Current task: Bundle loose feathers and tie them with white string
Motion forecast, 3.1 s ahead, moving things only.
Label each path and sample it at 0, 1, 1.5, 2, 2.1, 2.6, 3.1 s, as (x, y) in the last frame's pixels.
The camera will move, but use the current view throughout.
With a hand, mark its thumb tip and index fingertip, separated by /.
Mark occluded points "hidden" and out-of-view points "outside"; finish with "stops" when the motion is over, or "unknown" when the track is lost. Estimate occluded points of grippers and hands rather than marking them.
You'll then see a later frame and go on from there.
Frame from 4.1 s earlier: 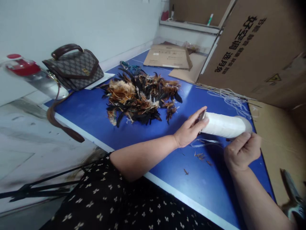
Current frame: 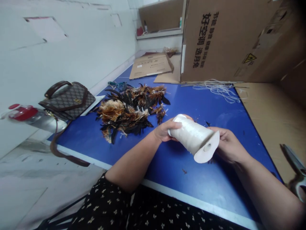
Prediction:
spool of white string: (194, 137) (211, 128) outside outside stops
left hand: (183, 125)/(190, 121) (191, 126)/(195, 116) (195, 129)/(196, 122) (180, 111)/(185, 116) (177, 109)/(183, 115) (175, 108)/(183, 116) (170, 105)/(179, 115)
right hand: (201, 139)/(203, 140) (231, 127)/(231, 131) outside outside (297, 153)/(288, 140) (242, 166)/(237, 139) (217, 160)/(227, 139)

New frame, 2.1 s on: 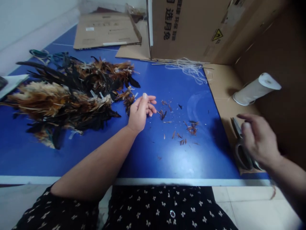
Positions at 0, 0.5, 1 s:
left hand: (145, 91)/(155, 99) (143, 90)/(154, 100) (136, 87)/(150, 98)
right hand: (242, 123)/(238, 114) (207, 142)/(205, 119) (188, 139)/(196, 119)

